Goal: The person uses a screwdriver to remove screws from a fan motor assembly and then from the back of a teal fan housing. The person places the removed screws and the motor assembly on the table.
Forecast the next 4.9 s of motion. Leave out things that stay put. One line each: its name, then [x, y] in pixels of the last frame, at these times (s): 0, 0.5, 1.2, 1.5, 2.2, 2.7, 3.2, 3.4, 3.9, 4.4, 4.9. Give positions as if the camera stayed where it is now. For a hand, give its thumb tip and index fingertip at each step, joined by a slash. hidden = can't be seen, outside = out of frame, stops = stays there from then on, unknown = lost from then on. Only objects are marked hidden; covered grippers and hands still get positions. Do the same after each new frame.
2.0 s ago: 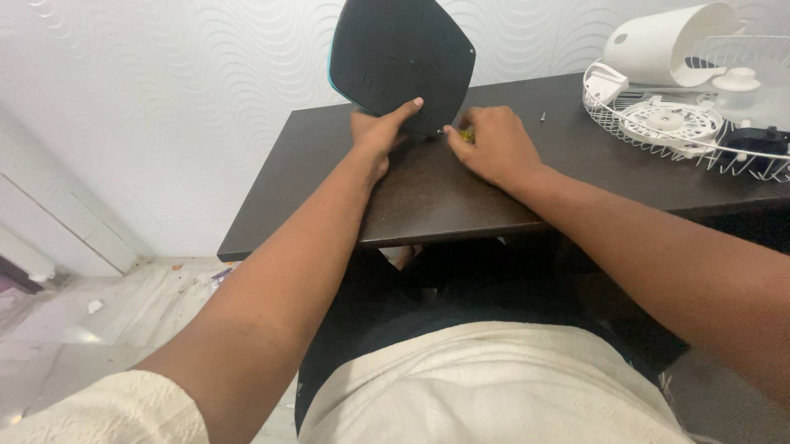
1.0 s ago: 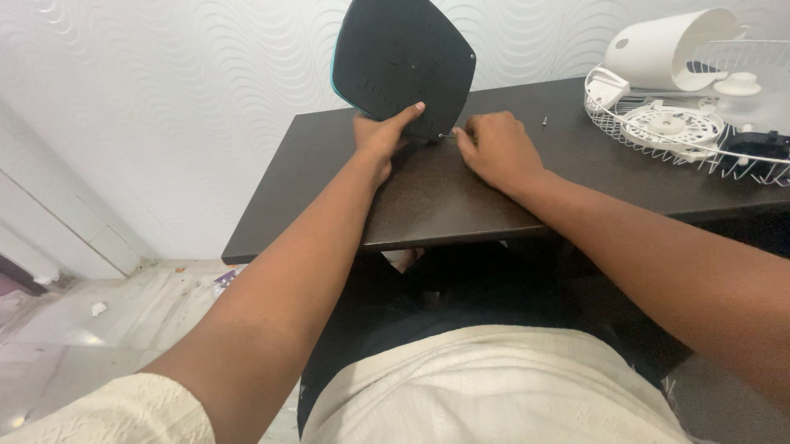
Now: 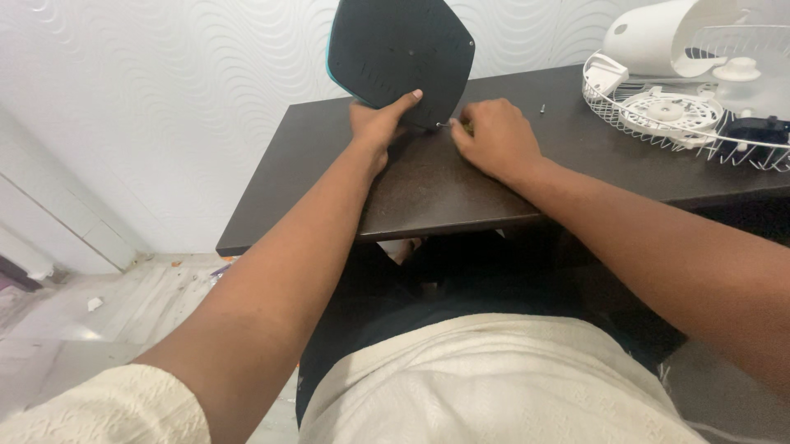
teal fan housing with black back plate: [401, 54] [401, 54] [402, 54] [403, 53] [400, 52] [424, 55] [425, 58] [415, 54] [391, 54] [403, 60] [403, 60]
small yellow-handled screwdriver: [458, 125] [458, 125] [464, 128] [463, 129] [462, 127] [459, 123] [457, 127] [463, 121] [553, 40] [544, 78] [540, 83]
small silver screw: [439, 125] [440, 125] [439, 124] [440, 124] [437, 124] hidden hidden hidden [533, 75] [544, 101] [545, 105]
small silver screw: [472, 43] [471, 42] [472, 43] [473, 42] [470, 41] [499, 56] [501, 60] [488, 55] [461, 67] [454, 106] [455, 108]
left hand: [417, 95]/[389, 94] [419, 94]/[389, 94] [419, 93]/[391, 93] [420, 93]/[388, 94] [418, 93]/[392, 92] [431, 97]/[411, 93] [434, 99]/[413, 95] [426, 90]/[393, 88] [398, 81]/[366, 82] [396, 71]/[359, 71] [396, 74]/[364, 76]
right hand: [452, 126]/[467, 127] [452, 125]/[463, 127] [458, 132]/[468, 125] [456, 135]/[464, 126] [465, 135]/[461, 124] [447, 139]/[458, 127] [456, 140]/[461, 132] [461, 131]/[463, 120] [534, 73]/[545, 62] [552, 101]/[546, 94] [553, 107]/[546, 99]

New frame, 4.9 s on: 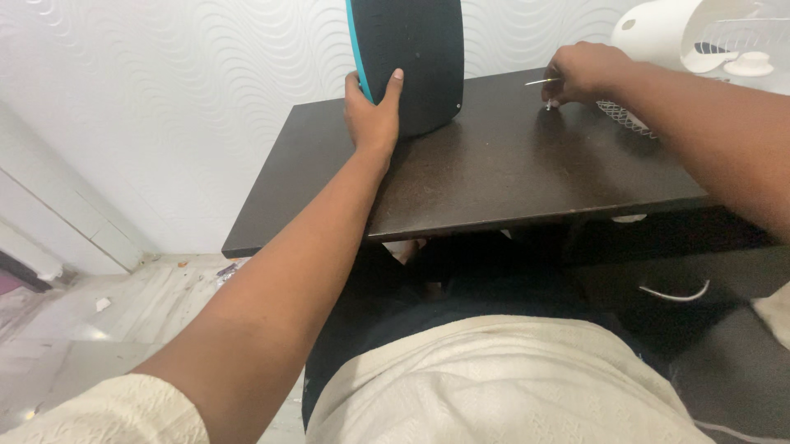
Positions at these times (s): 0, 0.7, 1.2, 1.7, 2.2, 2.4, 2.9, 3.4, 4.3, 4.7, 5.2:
teal fan housing with black back plate: [406, 59] [409, 45] [414, 46] [415, 48] [418, 51] [418, 54] stops
small yellow-handled screwdriver: [546, 81] [494, 96] [492, 109] [491, 110] [495, 112] [493, 110] [488, 114] [483, 118] [480, 117] [481, 118] [488, 122]
left hand: [399, 73]/[367, 76] [421, 109]/[377, 84] [416, 92]/[368, 90] [420, 92]/[369, 96] [422, 94]/[386, 96] [421, 96]/[390, 97] [422, 97]/[393, 94] stops
right hand: [559, 105]/[551, 97] [488, 108]/[486, 92] [478, 114]/[488, 109] [485, 111]/[492, 107] [483, 116]/[488, 111] [488, 113]/[493, 109] [483, 122]/[484, 115] [482, 117]/[499, 126] [483, 119]/[489, 119] [488, 127]/[486, 122] [475, 124]/[487, 111]

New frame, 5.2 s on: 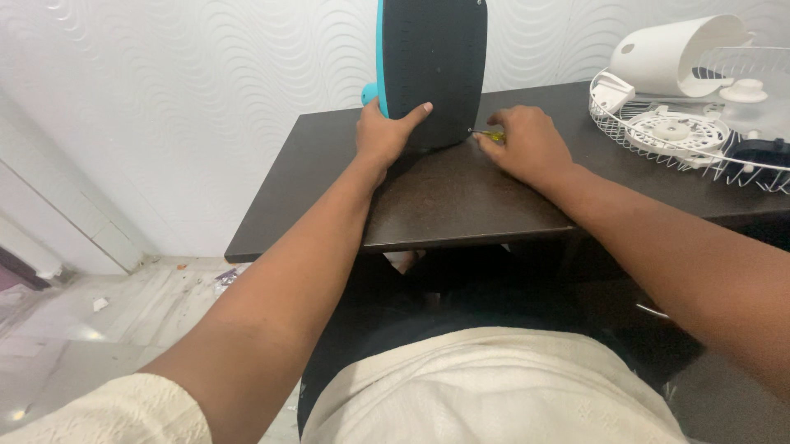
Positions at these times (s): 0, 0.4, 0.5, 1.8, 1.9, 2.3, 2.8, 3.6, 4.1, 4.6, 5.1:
right hand: [480, 137]/[491, 125] [486, 138]/[489, 135] [490, 140]/[489, 136] [491, 141]/[493, 131] [486, 139]/[498, 131] [495, 139]/[495, 129] [494, 139]/[496, 132] [492, 125]/[502, 127] [490, 128]/[498, 126] [493, 129]/[499, 128] [486, 131]/[491, 126]

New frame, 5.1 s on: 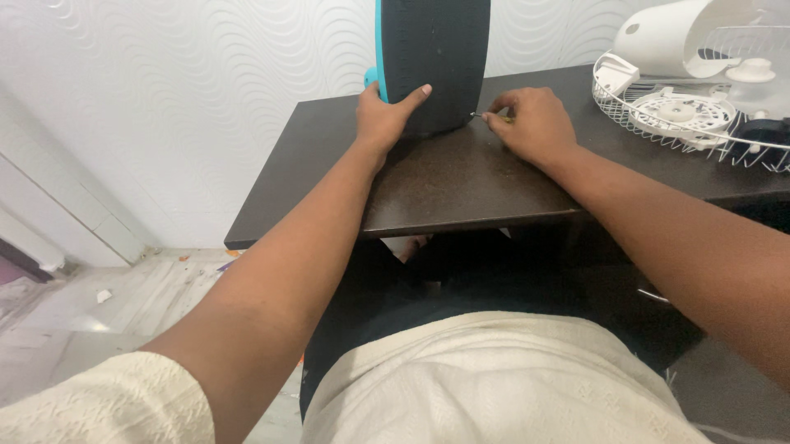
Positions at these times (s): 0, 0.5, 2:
teal fan housing with black back plate: [432, 57] [431, 57] [455, 60]

